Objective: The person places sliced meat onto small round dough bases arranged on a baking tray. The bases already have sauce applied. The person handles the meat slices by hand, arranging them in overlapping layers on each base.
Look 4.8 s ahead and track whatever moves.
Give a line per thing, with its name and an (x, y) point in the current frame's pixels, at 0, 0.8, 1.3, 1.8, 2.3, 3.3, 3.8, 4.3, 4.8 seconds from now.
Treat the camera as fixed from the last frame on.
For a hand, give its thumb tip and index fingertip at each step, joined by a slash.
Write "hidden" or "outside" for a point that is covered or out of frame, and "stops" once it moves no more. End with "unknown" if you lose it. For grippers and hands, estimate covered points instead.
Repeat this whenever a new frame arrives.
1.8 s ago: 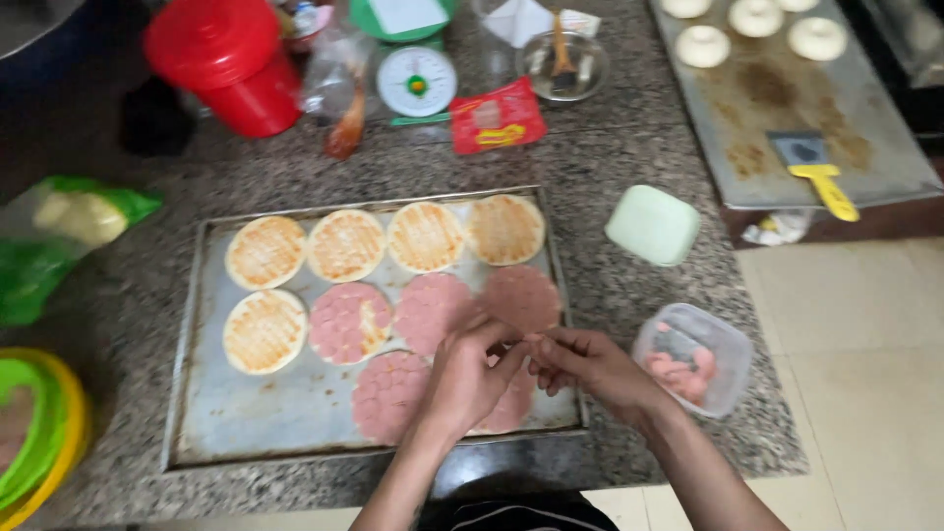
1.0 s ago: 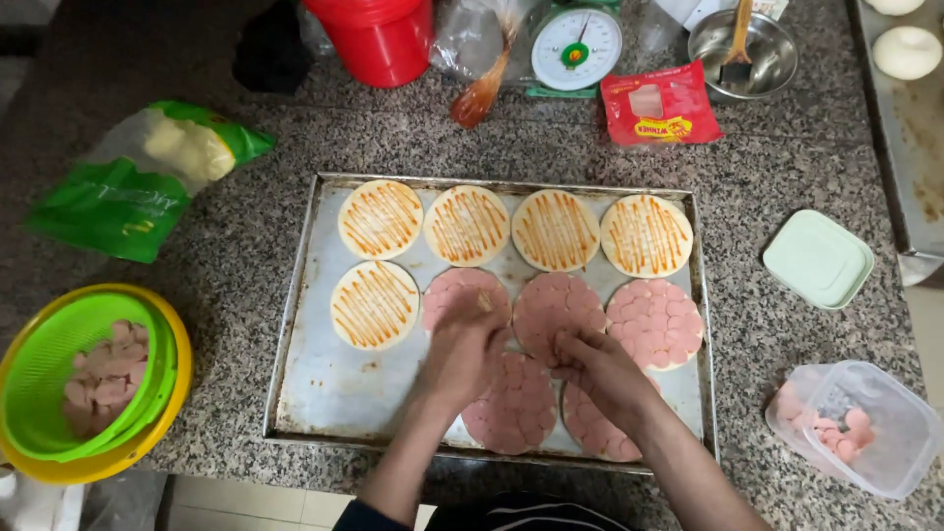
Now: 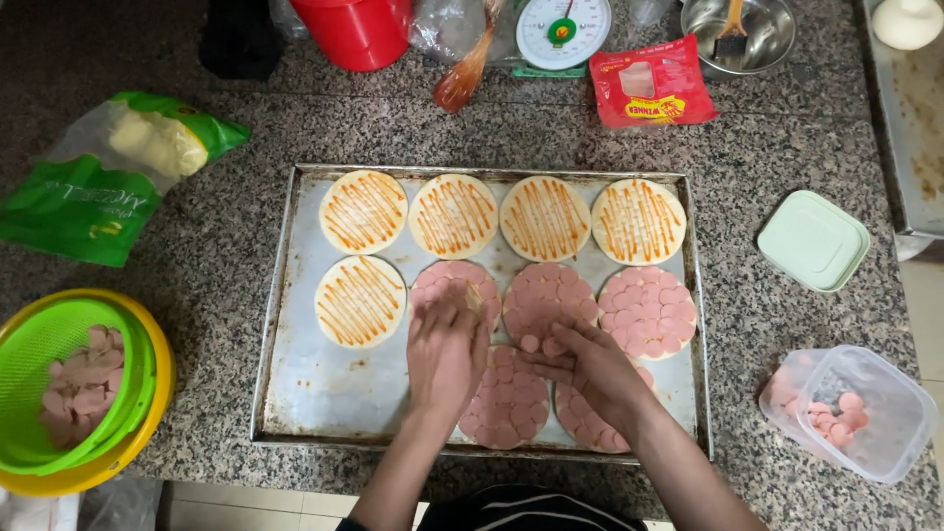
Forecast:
handful of pink meat slices: (543, 345) (535, 351) (539, 348) (532, 339) (529, 341) (632, 334) (584, 327) (557, 322) (538, 323)
left hand: (489, 323)/(477, 328) (471, 340)/(474, 338) (475, 332)/(468, 327) (527, 346)/(528, 331) (508, 341)/(508, 340) (564, 332)/(553, 340) (580, 327)/(586, 317) (547, 329)/(547, 331) (477, 286)/(477, 286)
right hand: (546, 322)/(540, 332) (537, 331)/(530, 338) (542, 324)/(532, 334) (534, 318)/(520, 319) (531, 323)/(513, 325) (621, 330)/(619, 330) (594, 324)/(586, 328) (550, 316)/(543, 325) (542, 310)/(534, 323)

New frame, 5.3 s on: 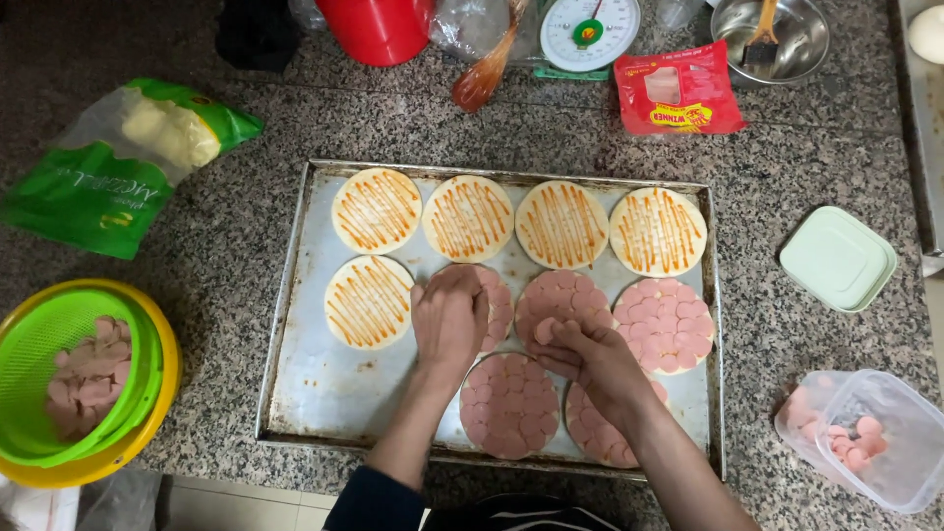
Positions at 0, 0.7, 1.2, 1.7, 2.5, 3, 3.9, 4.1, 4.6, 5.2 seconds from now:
handful of pink meat slices: (547, 332) (539, 338) (539, 341) (548, 337) (540, 336) (532, 348) (542, 353) (536, 375) (519, 419) (495, 448)
left hand: (484, 292)/(477, 297) (525, 343)/(527, 338) (520, 345)/(526, 343) (464, 307)/(459, 316) (493, 304)/(485, 309) (514, 339)/(508, 341) (491, 337)/(486, 336) (508, 395)/(530, 368) (510, 425)/(512, 419) (484, 462)/(490, 443)
right hand: (550, 323)/(548, 336) (538, 324)/(531, 338) (535, 319)/(525, 339) (547, 321)/(541, 334) (538, 329)/(529, 336) (533, 346)/(527, 353) (542, 345)/(541, 352) (530, 365)/(522, 368) (525, 412)/(512, 413) (493, 438)/(485, 435)

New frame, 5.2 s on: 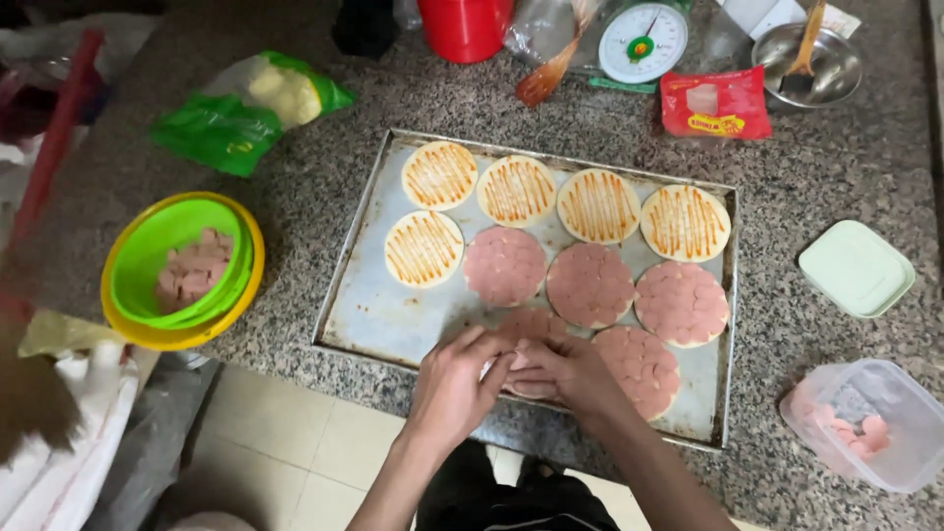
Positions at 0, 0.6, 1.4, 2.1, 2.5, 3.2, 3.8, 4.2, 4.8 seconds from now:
handful of pink meat slices: (518, 358) (462, 252) (459, 244) (442, 250) (452, 255) (446, 255) (431, 254) (423, 258) hidden
round pink meat slice: hidden hidden hidden hidden hidden hidden (426, 244) (429, 263) (427, 249)
left hand: (508, 356)/(515, 344) (388, 215)/(387, 219) (426, 216)/(419, 221) (430, 237)/(427, 242) (423, 212)/(411, 239) (427, 226)/(420, 238) (415, 231)/(417, 240) (423, 239)/(423, 249) (419, 243)/(422, 251)
right hand: (518, 346)/(510, 349) (466, 240)/(459, 254) (459, 238)/(462, 244) (446, 238)/(441, 243) (456, 251)/(447, 248) (460, 246)/(449, 252) (440, 248)/(436, 255) (427, 250)/(421, 257) (421, 272)/(422, 298)

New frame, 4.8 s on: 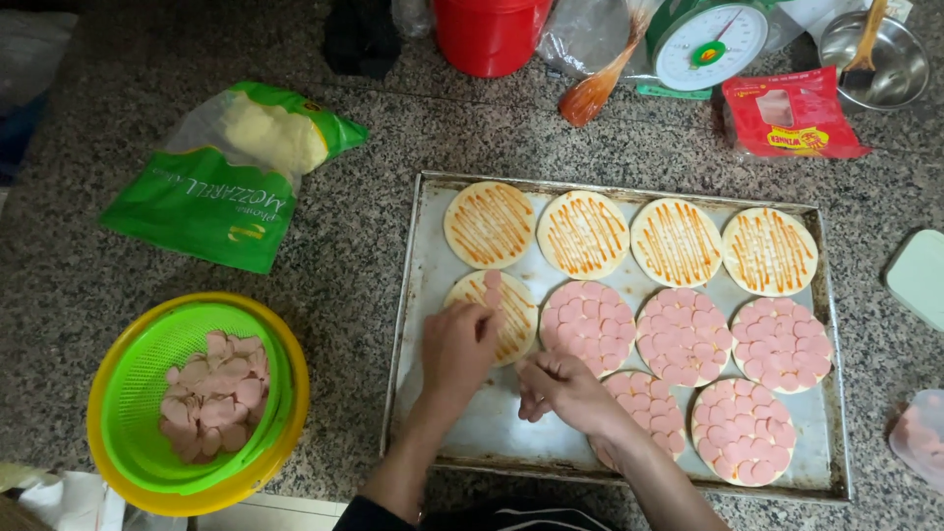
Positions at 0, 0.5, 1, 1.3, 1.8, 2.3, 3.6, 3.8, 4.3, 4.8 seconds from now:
handful of pink meat slices: hidden hidden hidden hidden hidden hidden outside (918, 439) (651, 395) (564, 380)
left hand: (495, 318)/(496, 325) (487, 311)/(483, 329) (506, 326)/(503, 330) (620, 418)/(611, 412) (735, 479)/(735, 461) outside (912, 512)/(900, 500) outside (665, 398)/(651, 405) (559, 365)/(557, 374)
right hand: (516, 364)/(524, 397) (516, 359)/(537, 402) (554, 377)/(528, 380) (587, 439)/(562, 441) outside outside outside outside/(913, 413) (663, 387)/(641, 384) (574, 356)/(553, 363)

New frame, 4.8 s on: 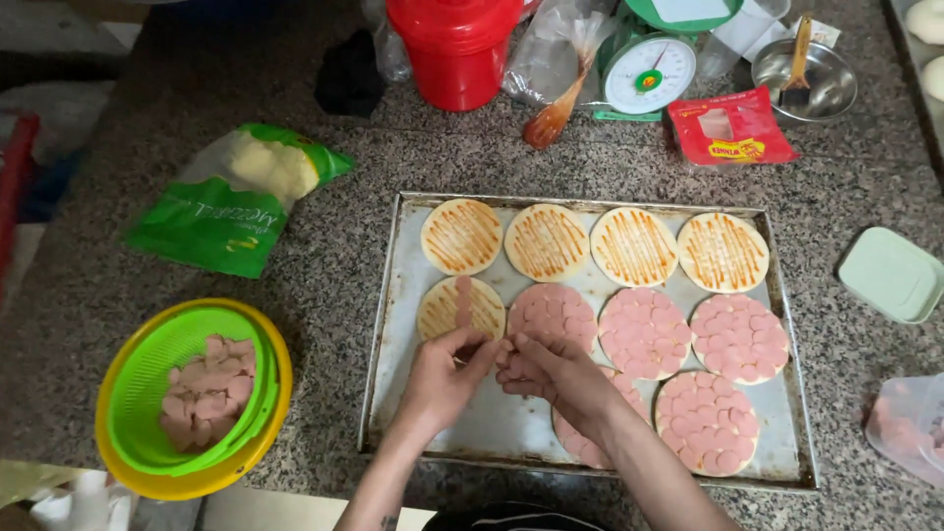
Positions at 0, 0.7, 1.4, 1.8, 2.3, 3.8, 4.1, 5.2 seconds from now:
left hand: (499, 344)/(500, 355) (497, 344)/(496, 362) (494, 341)/(492, 360) (493, 344)/(488, 364) (488, 339)/(486, 364) (497, 347)/(494, 349) (500, 347)/(491, 347) (457, 337)/(458, 337)
right hand: (518, 339)/(501, 348) (520, 332)/(493, 339) (517, 338)/(496, 339) (513, 339)/(497, 355) (504, 349)/(497, 358) (507, 349)/(496, 346) (506, 353)/(496, 350) (508, 364)/(491, 357)

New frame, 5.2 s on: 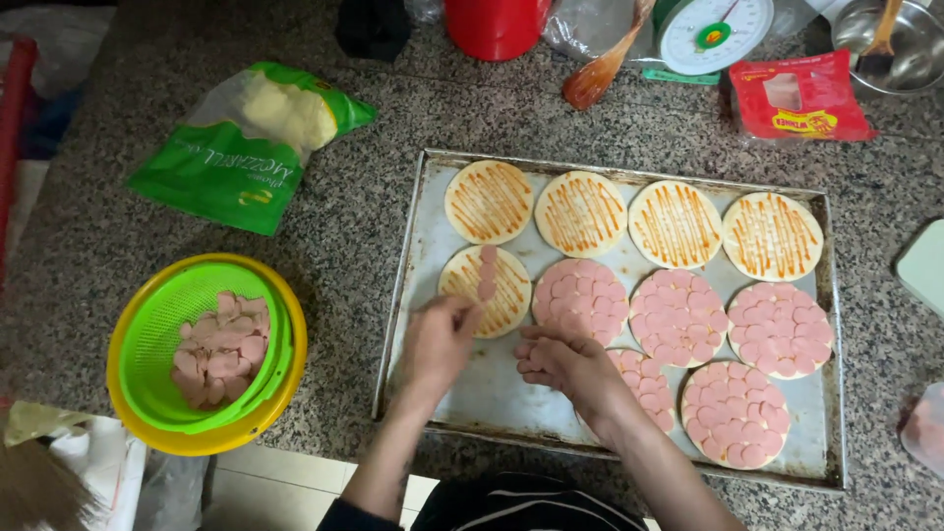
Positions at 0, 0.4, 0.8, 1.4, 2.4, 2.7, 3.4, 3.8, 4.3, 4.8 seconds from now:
handful of pink meat slices: (531, 355) (535, 355) (532, 355) (534, 357) (533, 359) (535, 360) (535, 361) (541, 356) (553, 355) (538, 354)
left hand: (484, 311)/(483, 310) (492, 307)/(486, 312) (486, 303)/(485, 324) (473, 316)/(491, 287) (487, 297)/(485, 306) (501, 311)/(498, 329) (490, 291)/(479, 311) (481, 322)/(489, 304) (553, 357)/(558, 340) (528, 337)/(528, 337)
right hand: (538, 343)/(519, 334) (542, 341)/(527, 337) (540, 341)/(524, 337) (540, 341)/(525, 339) (543, 346)/(531, 342) (542, 348)/(530, 344) (543, 347)/(529, 341) (550, 341)/(532, 331) (560, 319)/(529, 318) (544, 323)/(527, 337)

